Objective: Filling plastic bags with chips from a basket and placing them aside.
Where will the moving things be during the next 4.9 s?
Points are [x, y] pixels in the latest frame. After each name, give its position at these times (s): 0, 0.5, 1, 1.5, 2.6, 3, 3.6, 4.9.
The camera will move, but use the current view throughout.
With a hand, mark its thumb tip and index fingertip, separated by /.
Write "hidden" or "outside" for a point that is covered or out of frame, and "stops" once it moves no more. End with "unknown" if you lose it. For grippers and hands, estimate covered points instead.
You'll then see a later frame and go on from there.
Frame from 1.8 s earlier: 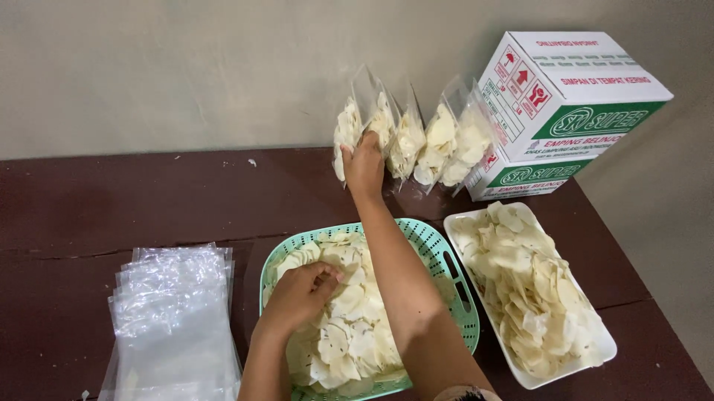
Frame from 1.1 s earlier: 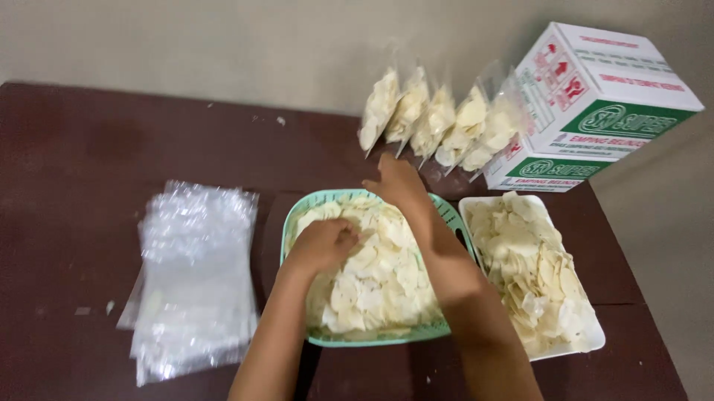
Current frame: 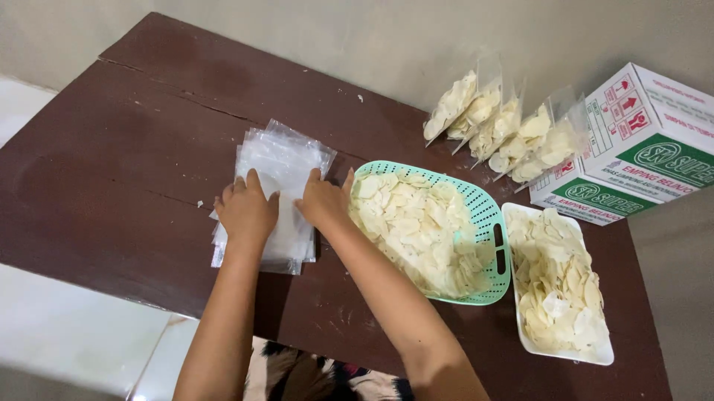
clear plastic zip bag: [279, 195] [279, 177] [366, 204] [385, 236] [408, 271] [403, 261] [399, 251] [377, 255]
left hand: [279, 198]/[251, 175] [250, 177]/[247, 172] [328, 203]/[324, 191] [329, 241]/[329, 235] [365, 289]/[362, 289] [363, 278]/[355, 290] [364, 275]/[369, 255] [417, 276]/[411, 262]
right hand: [294, 201]/[314, 176] [303, 185]/[325, 160] [383, 193]/[405, 166] [396, 212]/[382, 219] [372, 277]/[382, 286] [386, 279]/[397, 295] [382, 259]/[384, 264] [397, 265]/[376, 224]

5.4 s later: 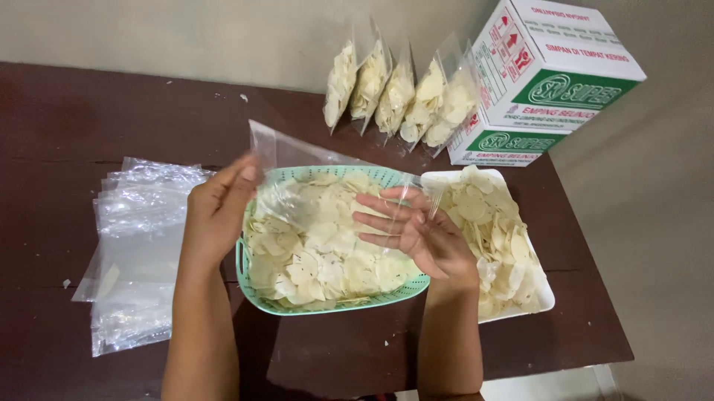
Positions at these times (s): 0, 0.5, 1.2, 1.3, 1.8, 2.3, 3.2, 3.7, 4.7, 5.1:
clear plastic zip bag: [335, 189] [335, 197] [336, 212] [336, 210] [352, 210] [330, 191] [338, 200] [336, 195] [343, 203] [304, 174]
small handful of pale chips: hidden hidden hidden hidden hidden hidden [368, 244] [440, 219] hidden hidden
left hand: [252, 173]/[257, 157] [269, 179]/[254, 174] [254, 204]/[254, 208] [253, 198]/[256, 202] [379, 243]/[401, 197] [343, 231]/[327, 150] [357, 229]/[324, 156] [344, 231]/[340, 154] [367, 242]/[334, 154] [335, 227]/[274, 144]
right hand: [419, 215]/[384, 192] [419, 235]/[367, 221] [450, 288]/[380, 199] [445, 294]/[368, 191] [388, 278]/[369, 198] [427, 205]/[425, 202] [354, 244]/[357, 224] [430, 221]/[447, 208] [426, 231]/[431, 234] [369, 242]/[363, 240]

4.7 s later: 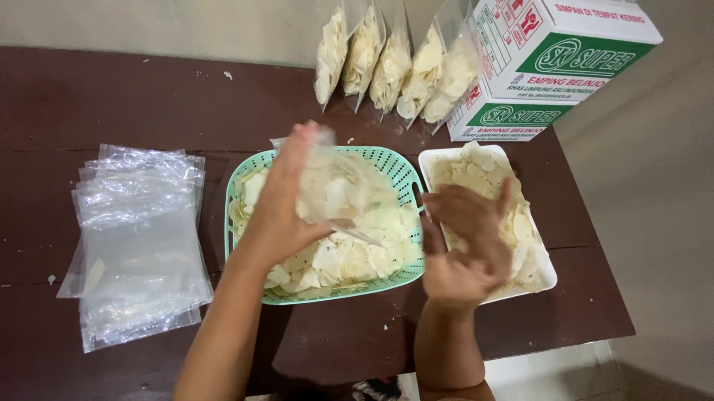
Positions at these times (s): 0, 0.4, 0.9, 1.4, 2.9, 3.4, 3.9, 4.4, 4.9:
clear plastic zip bag: [329, 184] [285, 153] [301, 160] [306, 162] [316, 162] [312, 160] [313, 165] [333, 168] [347, 180]
small handful of pale chips: hidden hidden hidden hidden hidden hidden [380, 217] [451, 175] [381, 192]
left hand: [357, 224]/[316, 130] [322, 209]/[251, 121] [328, 218]/[271, 125] [332, 217]/[269, 118] [340, 210]/[276, 119] [338, 211]/[268, 116] [338, 214]/[272, 118] [344, 213]/[307, 126] [354, 225]/[344, 143]
right hand: [418, 211]/[423, 214] [361, 223]/[355, 222] [371, 216]/[349, 209] [371, 210]/[366, 208] [333, 288]/[343, 245] [355, 259]/[355, 248] [378, 231]/[374, 223] [463, 193]/[485, 182] [391, 194]/[397, 183]

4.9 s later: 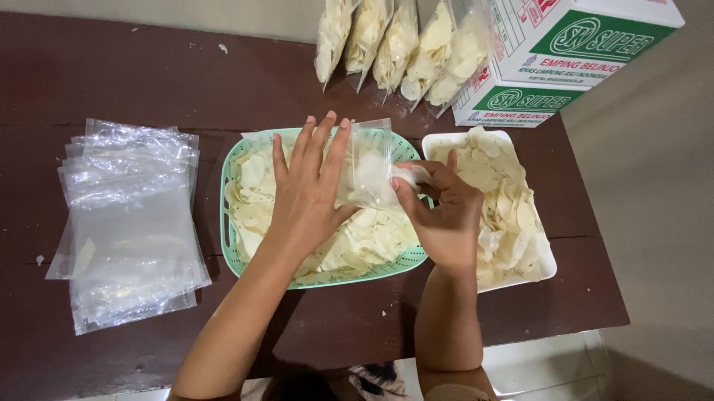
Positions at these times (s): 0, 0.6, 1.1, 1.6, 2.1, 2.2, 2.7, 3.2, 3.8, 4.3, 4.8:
clear plastic zip bag: [348, 162] [349, 164] [349, 162] [323, 145] [310, 139] [292, 134] [357, 167] [296, 144] [361, 127] [447, 106] [462, 103]
small handful of pale chips: hidden hidden hidden hidden hidden [357, 231] [429, 181] hidden hidden hidden hidden
left hand: [354, 209]/[346, 122] [351, 211]/[352, 125] [349, 210]/[335, 115] [339, 196]/[281, 97] [334, 191]/[266, 90] [321, 194]/[252, 88] [373, 214]/[331, 116] [355, 193]/[250, 107] [296, 148]/[300, 139] [335, 167]/[339, 169] [331, 159]/[338, 162]
right hand: [396, 177]/[402, 166] [393, 184]/[389, 174] [424, 176]/[419, 169] [349, 271]/[358, 249] [370, 240]/[359, 239] [377, 235]/[359, 232] [464, 257]/[456, 191] [349, 207]/[348, 196] [419, 157]/[416, 162] [490, 164]/[484, 163] [501, 162]/[493, 162]

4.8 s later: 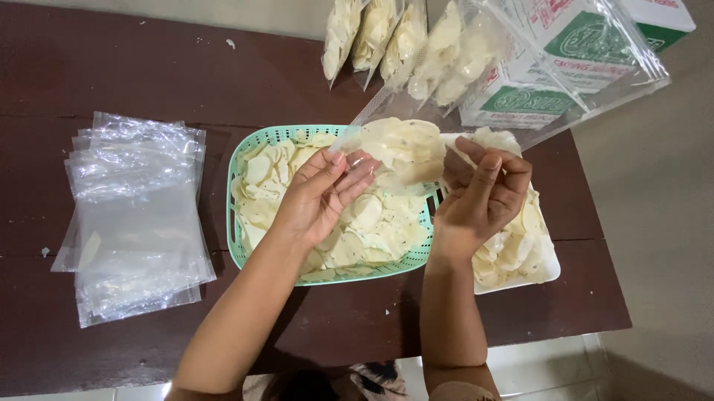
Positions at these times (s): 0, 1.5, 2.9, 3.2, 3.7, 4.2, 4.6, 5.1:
clear plastic zip bag: [469, 100] [405, 100] [313, 123] [314, 127] [320, 134] [319, 133] [319, 134] [342, 147]
small handful of pale chips: hidden hidden hidden hidden hidden hidden [369, 225] [372, 201]
left hand: [336, 155]/[343, 158] [313, 150]/[315, 149] [311, 175]/[289, 122] [311, 175]/[288, 124] [315, 179]/[299, 133] [315, 178]/[298, 133] [316, 178]/[298, 136] [328, 189]/[321, 144]
right hand: [507, 160]/[499, 160] [438, 159]/[436, 163] [402, 214]/[404, 197] [392, 200]/[387, 185] [386, 190]/[382, 184] [371, 227]/[359, 210] [372, 232]/[370, 223] [381, 210]/[383, 203]

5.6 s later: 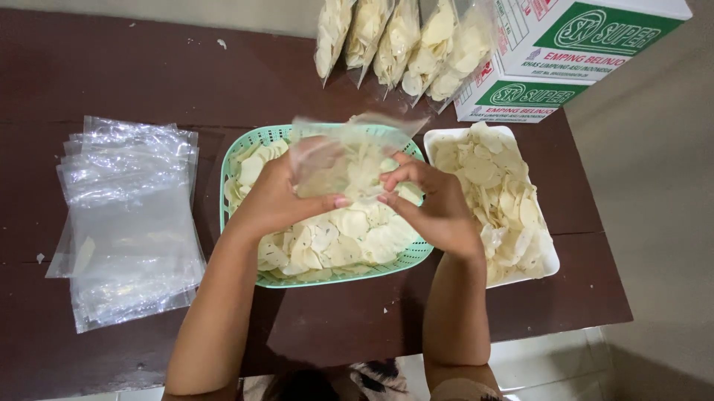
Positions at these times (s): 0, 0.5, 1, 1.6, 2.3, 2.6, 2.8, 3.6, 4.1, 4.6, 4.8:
clear plastic zip bag: [348, 158] [358, 175] [372, 184] [365, 184] [340, 172] [327, 159] [340, 171] [296, 136] [296, 139] [299, 139] [313, 148]
small handful of pale chips: [374, 187] [410, 204] [413, 188] [391, 178] hidden hidden hidden hidden hidden hidden hidden
small handful of pale chips: hidden hidden hidden hidden hidden hidden hidden hidden [346, 243] [358, 235] [384, 204]
left hand: [348, 205]/[337, 147] [357, 216]/[351, 167] [359, 222]/[357, 172] [361, 225]/[359, 174] [343, 216]/[345, 171] [321, 192]/[337, 153] [334, 196]/[358, 154] [300, 169]/[290, 128] [304, 169]/[293, 129] [305, 175]/[293, 132] [325, 183]/[313, 137]
right hand: [380, 199]/[382, 189] [416, 219]/[416, 208] [419, 191]/[425, 205] [424, 188]/[397, 173] [390, 189]/[384, 170] [391, 182]/[397, 166] [371, 194]/[378, 196] [355, 233]/[350, 211] [350, 249]/[344, 237] [357, 242]/[351, 235] [399, 206]/[394, 191]

